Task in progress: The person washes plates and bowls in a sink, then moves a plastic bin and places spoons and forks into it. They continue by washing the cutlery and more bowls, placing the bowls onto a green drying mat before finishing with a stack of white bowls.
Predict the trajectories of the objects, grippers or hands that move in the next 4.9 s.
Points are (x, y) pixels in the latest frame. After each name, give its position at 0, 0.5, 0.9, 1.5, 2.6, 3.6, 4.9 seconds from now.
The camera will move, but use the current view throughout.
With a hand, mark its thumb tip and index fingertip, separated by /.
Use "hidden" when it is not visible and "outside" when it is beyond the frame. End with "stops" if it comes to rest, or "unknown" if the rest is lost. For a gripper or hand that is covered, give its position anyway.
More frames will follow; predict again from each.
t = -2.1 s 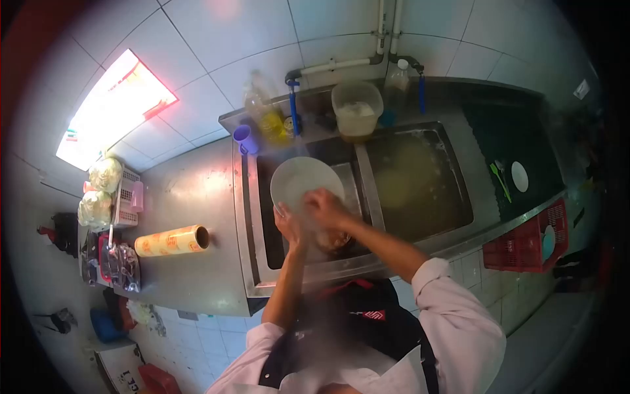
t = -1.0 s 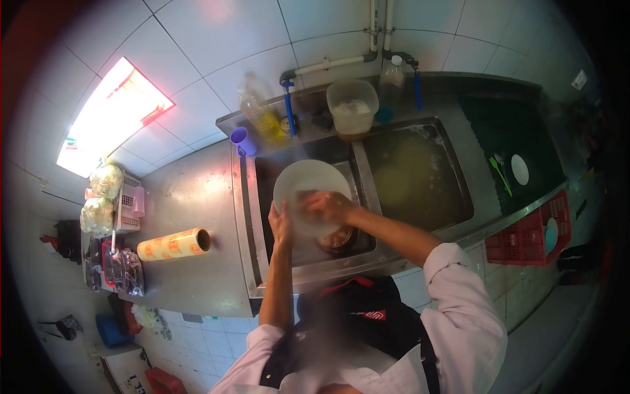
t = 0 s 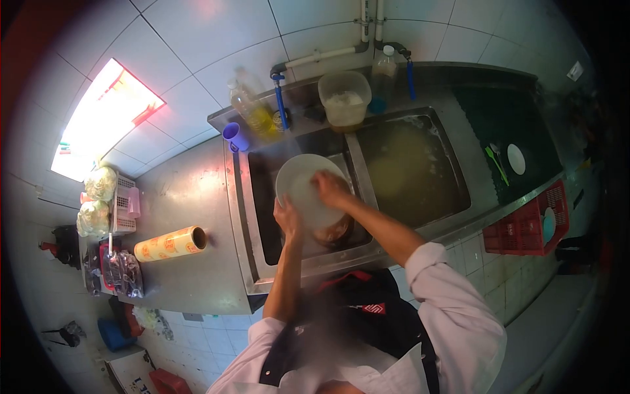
white plate: (310, 189) (323, 186) (303, 185) (306, 169) (419, 148) hidden hidden
small scrubbing rag: (315, 181) (322, 158) (338, 164) hidden (427, 173) hidden (309, 178)
left hand: (286, 193)/(289, 192) (302, 192)/(298, 184) (278, 191)/(277, 187) (310, 180)/(308, 175) (300, 205)/(295, 212) (281, 195)/(275, 190) (283, 199)/(285, 202)
right hand: (314, 185)/(313, 179) (315, 161)/(320, 155) (337, 171)/(337, 164) (334, 184)/(326, 178) (426, 166)/(422, 165) (339, 108)/(338, 108) (314, 183)/(313, 179)

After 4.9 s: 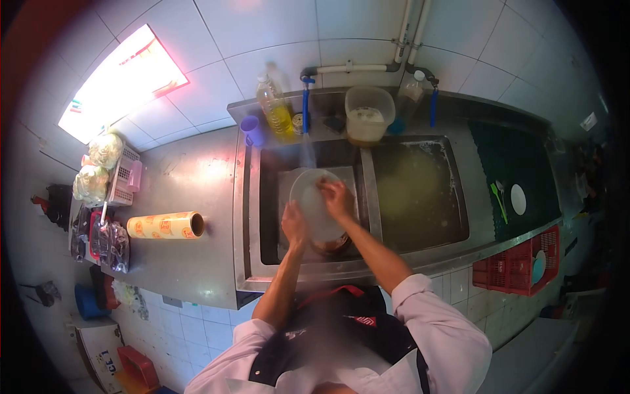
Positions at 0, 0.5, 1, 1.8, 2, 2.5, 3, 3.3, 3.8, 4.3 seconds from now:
white plate: (317, 203) (323, 199) (320, 193) (334, 212) (351, 223) (360, 197) (419, 191) (424, 177) (402, 152) hidden
white plate: hidden hidden hidden hidden (303, 189) (303, 189) (303, 189) (303, 192) (307, 190) (319, 187)
small scrubbing rag: (321, 185) hidden hidden (369, 178) (372, 177) (381, 230) (423, 212) (428, 197) (415, 164) hidden
left hand: (292, 202)/(293, 204) (299, 198)/(292, 200) (290, 193)/(295, 195) (310, 204)/(306, 201) (330, 214)/(329, 209) (337, 198)/(332, 197) (294, 200)/(290, 203) (298, 207)/(297, 212) (295, 199)/(288, 198) (297, 192)/(299, 193)
right hand: (325, 191)/(324, 186) (318, 197)/(319, 189) (312, 210)/(312, 203) (371, 182)/(364, 178) (374, 181)/(362, 172) (391, 216)/(378, 209) (429, 201)/(429, 200) (430, 190)/(427, 191) (422, 148)/(419, 148) (367, 131)/(365, 129)

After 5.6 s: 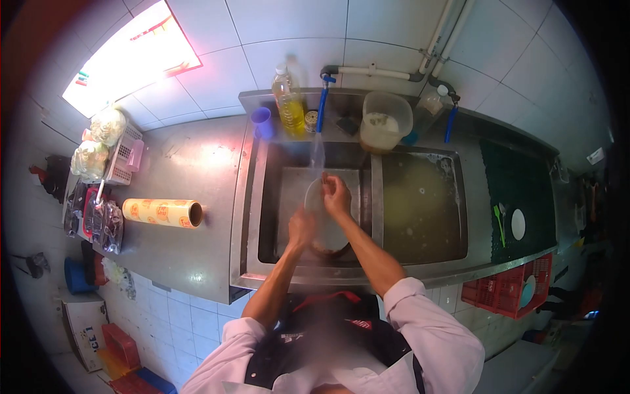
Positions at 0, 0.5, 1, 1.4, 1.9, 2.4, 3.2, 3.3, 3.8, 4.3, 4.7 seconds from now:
white plate: (327, 214) (328, 207) (321, 197) (318, 192) (311, 196) (326, 206) (377, 196) (386, 204) (434, 200) (425, 175) hidden
brown glass bowl: (330, 248) (330, 248) (330, 248) (330, 248) (330, 248) (330, 248) (330, 248) (330, 248) (330, 235) stops
small scrubbing rag: (326, 181) (320, 186) hidden hidden hidden (356, 182) (405, 206) (410, 208) (430, 219) (429, 199) hidden
left hand: (314, 213)/(307, 203) (302, 202)/(305, 202) (287, 198)/(295, 199) (286, 193)/(293, 195) (284, 193)/(287, 197) (301, 196)/(298, 195) (362, 204)/(353, 196) (365, 210)/(357, 199) (313, 220)/(307, 225) (322, 226)/(317, 223) (318, 222)/(314, 225)
right hand: (320, 190)/(320, 182) (321, 193)/(321, 191) (310, 222)/(306, 217) (311, 211)/(305, 206) (328, 208)/(326, 203) (359, 184)/(356, 179) (406, 227)/(394, 217) (403, 224)/(398, 220) (436, 210)/(432, 211) (435, 191)/(432, 189) (404, 106)/(404, 104)

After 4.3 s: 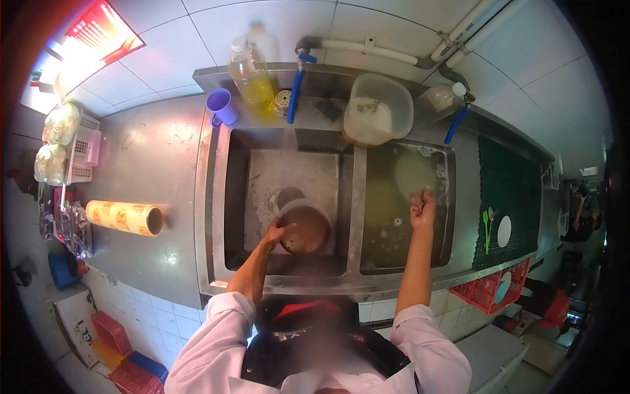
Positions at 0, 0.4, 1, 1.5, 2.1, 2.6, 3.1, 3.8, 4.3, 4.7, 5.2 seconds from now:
brown glass bowl: (304, 230) (302, 230) (302, 229) (288, 205) (276, 173) stops
white plate: (295, 205) (295, 205) (295, 205) (295, 205) (295, 205) (303, 224) (313, 223) (310, 225) (303, 221) (301, 173) (277, 201)
small scrubbing rag: (416, 204) hidden hidden hidden hidden hidden hidden (393, 138) (323, 223) (313, 217) hidden
left hand: (294, 225)/(289, 218) (289, 220)/(286, 220) (275, 228)/(286, 230) (261, 195)/(272, 196) (254, 181)/(266, 184) (283, 227)/(276, 225) (291, 218)/(286, 216) (291, 222)/(284, 217) (287, 206)/(286, 203) (276, 170)/(277, 168) (261, 203)/(260, 199)
right hand: (425, 196)/(422, 193) (409, 106)/(408, 100) (324, 211)/(319, 216) (317, 189)/(308, 195) (300, 160)/(295, 164) (359, 129)/(361, 121) (362, 129)/(362, 120) (397, 133)/(388, 132) (325, 217)/(323, 227) (311, 220)/(314, 220) (279, 182)/(282, 174)

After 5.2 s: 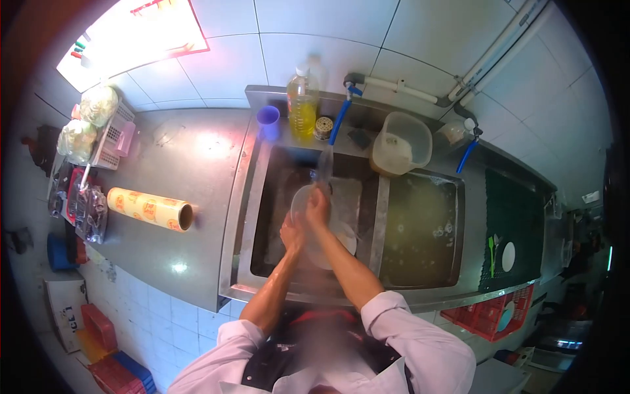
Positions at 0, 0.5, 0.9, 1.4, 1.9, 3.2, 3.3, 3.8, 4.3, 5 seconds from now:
white plate: (310, 213) (315, 217) (328, 227) (313, 224) (315, 232) (372, 232) (386, 238) (424, 254) (435, 242) (437, 224)
small scrubbing rag: hidden hidden hidden (301, 230) (331, 204) hidden hidden hidden hidden (429, 247)
left hand: (297, 212)/(295, 210) (289, 211)/(288, 212) (297, 217)/(299, 217) (280, 216)/(285, 216) (289, 220)/(290, 218) (345, 220)/(344, 217) (363, 227)/(361, 223) (408, 247)/(405, 246) (421, 226)/(411, 223) (319, 251)/(310, 254)
right hand: (312, 198)/(315, 190) (308, 219)/(306, 210) (310, 213)/(313, 211) (302, 229)/(304, 224) (330, 210)/(339, 198) (397, 250)/(400, 244) (413, 249)/(407, 243) (470, 255)/(459, 235) (457, 264)/(442, 247) (441, 238)/(437, 235)

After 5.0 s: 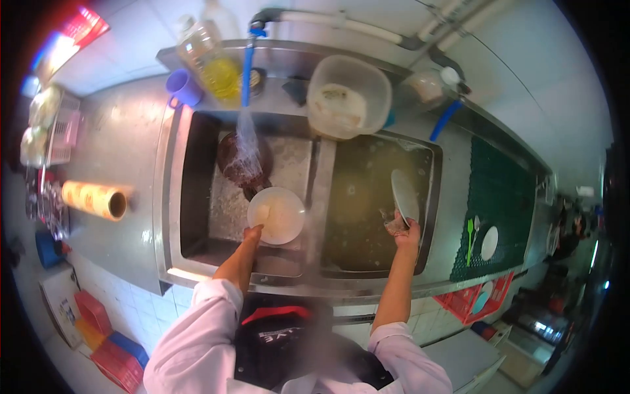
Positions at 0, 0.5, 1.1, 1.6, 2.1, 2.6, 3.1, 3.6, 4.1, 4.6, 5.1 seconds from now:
white plate: (405, 198) (406, 180) (387, 181) hidden hidden hidden hidden hidden hidden hidden hidden
white plate: (276, 216) (277, 210) (255, 211) (267, 157) (261, 186) (264, 204) (247, 196) (235, 203) (243, 212) (246, 212) (299, 229)
small scrubbing rag: (393, 226) (395, 211) (371, 158) (330, 86) (253, 174) (250, 203) (248, 238) (255, 203) (248, 190) (242, 232) hidden
left hand: (263, 224)/(257, 225) (260, 212)/(256, 206) (229, 207)/(232, 205) (240, 162)/(243, 167) (240, 195)/(236, 185) (225, 210)/(231, 195) (214, 202)/(226, 201) (202, 208)/(216, 207) (217, 218)/(224, 217) (220, 217)/(223, 212) (274, 234)/(273, 221)
right hand: (408, 218)/(404, 211) (403, 203)/(396, 195) (331, 117)/(321, 109) (331, 88)/(344, 91) (256, 175)/(254, 166) (224, 217)/(218, 208) (247, 238)/(246, 233) (257, 203)/(253, 199) (248, 194)/(245, 188) (247, 233)/(243, 232) (338, 225)/(328, 204)

